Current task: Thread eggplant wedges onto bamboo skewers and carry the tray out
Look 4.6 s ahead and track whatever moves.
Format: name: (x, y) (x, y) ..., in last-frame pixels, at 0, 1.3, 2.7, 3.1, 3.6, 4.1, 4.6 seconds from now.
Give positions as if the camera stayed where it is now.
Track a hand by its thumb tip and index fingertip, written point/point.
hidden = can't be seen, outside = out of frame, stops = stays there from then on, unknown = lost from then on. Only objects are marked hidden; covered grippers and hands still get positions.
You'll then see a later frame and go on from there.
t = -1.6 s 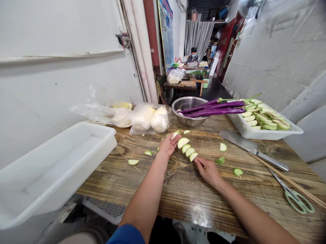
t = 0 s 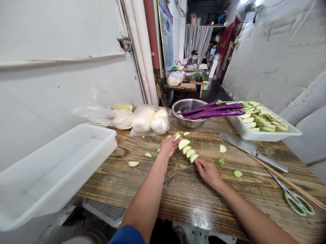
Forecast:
bamboo skewer with green wedges: (188, 151) (187, 152) (188, 151) (187, 151) (212, 139) (273, 132) (284, 135)
small pale green wedge: (177, 137) (176, 137) (178, 138) (177, 138) (178, 142) (179, 147) (180, 151)
left hand: (176, 135)/(178, 136) (175, 135)/(176, 135) (178, 136)/(179, 137) (175, 135)/(177, 136) (180, 142)/(183, 138) (184, 146)/(186, 144) (224, 154)/(233, 149)
right hand: (196, 162)/(192, 165) (196, 162)/(192, 166) (196, 162)/(192, 164) (196, 163)/(192, 165) (212, 152)/(208, 153) (261, 145)/(251, 143) (274, 147)/(260, 143)

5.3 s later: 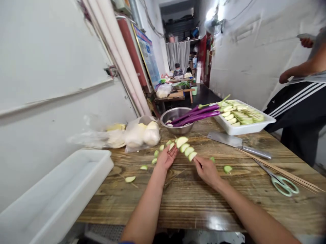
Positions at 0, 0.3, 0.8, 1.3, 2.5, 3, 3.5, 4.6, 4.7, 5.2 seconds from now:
bamboo skewer with green wedges: (187, 150) (181, 159) stops
left hand: (171, 145)/(173, 145) (165, 143)/(165, 144) (165, 144)/(166, 145) (165, 144)/(166, 144) (167, 144)/(168, 144) (168, 145)/(168, 144) (169, 144)/(169, 144) (171, 144)/(172, 144) stops
right hand: (196, 160)/(192, 163) (189, 169)/(187, 172) (189, 169)/(187, 172) (189, 169)/(188, 173) (190, 169)/(188, 171) stops

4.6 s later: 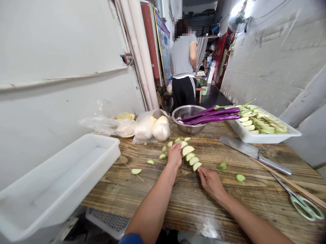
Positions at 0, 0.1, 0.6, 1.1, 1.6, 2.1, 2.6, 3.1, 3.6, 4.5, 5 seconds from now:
bamboo skewer with green wedges: (192, 158) (192, 158) (192, 158) (191, 154) (212, 140) (246, 130) (222, 148) (198, 158) (206, 162) (252, 143) (270, 146)
pale green wedge: (184, 144) (184, 144) (184, 144) (184, 143) (210, 126) (248, 115) (214, 135) (189, 146) (192, 152) hidden hidden
left hand: (182, 143)/(183, 142) (182, 142)/(183, 142) (183, 142)/(183, 142) (180, 139)/(183, 140) (187, 144)/(190, 144) (201, 156)/(200, 154) (192, 146)/(197, 145) (191, 146)/(189, 145) (199, 153)/(195, 152) (205, 164)/(211, 164) (181, 153)/(181, 149)
right hand: (199, 170)/(195, 172) (199, 171)/(195, 172) (199, 170)/(195, 172) (198, 168)/(194, 169) (217, 156)/(210, 157) (248, 148)/(237, 150) (233, 164)/(227, 165) (207, 171)/(204, 173) (220, 172)/(216, 175) (257, 157)/(254, 159) (270, 157)/(262, 161)

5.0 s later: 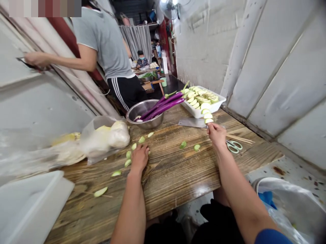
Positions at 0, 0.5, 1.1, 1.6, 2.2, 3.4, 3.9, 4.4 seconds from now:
bamboo skewer with green wedges: (207, 115) (200, 115) (184, 124) (171, 137) (167, 146) stops
pale green wedge: hidden hidden (176, 136) (159, 141) (150, 139) (152, 139) stops
left hand: (147, 150)/(147, 145) (181, 148)/(188, 139) (179, 140)/(178, 136) (158, 141)/(157, 140) (149, 140)/(149, 138) stops
right hand: (208, 123)/(206, 127) (203, 125)/(199, 128) (187, 134)/(187, 137) (179, 143)/(179, 148) (176, 149)/(174, 152) stops

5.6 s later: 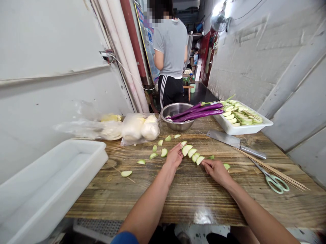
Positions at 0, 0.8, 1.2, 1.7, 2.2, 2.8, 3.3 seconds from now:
bamboo skewer with green wedges: (193, 154) (204, 144) (267, 115) (237, 103) (235, 106) stops
pale green wedge: (183, 144) (198, 134) (262, 106) hidden hidden hidden hidden
left hand: (182, 145)/(182, 142) (179, 143)/(181, 141) (185, 148)/(183, 144) (186, 151)/(184, 147) (186, 151)/(187, 147) (153, 162)/(142, 155) (128, 174)/(130, 166)
right hand: (202, 162)/(200, 167) (217, 156)/(214, 162) (275, 127)/(269, 130) (240, 108)/(243, 109) (251, 106)/(253, 108) (206, 157)/(210, 147) (157, 142)/(161, 136)

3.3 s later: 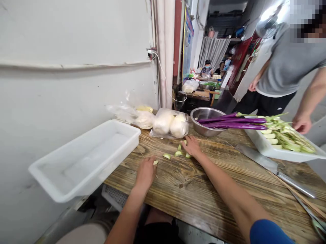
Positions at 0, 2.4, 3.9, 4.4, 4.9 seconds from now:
white tray of skewered wedges: (284, 140) (284, 140) (285, 140) outside hidden

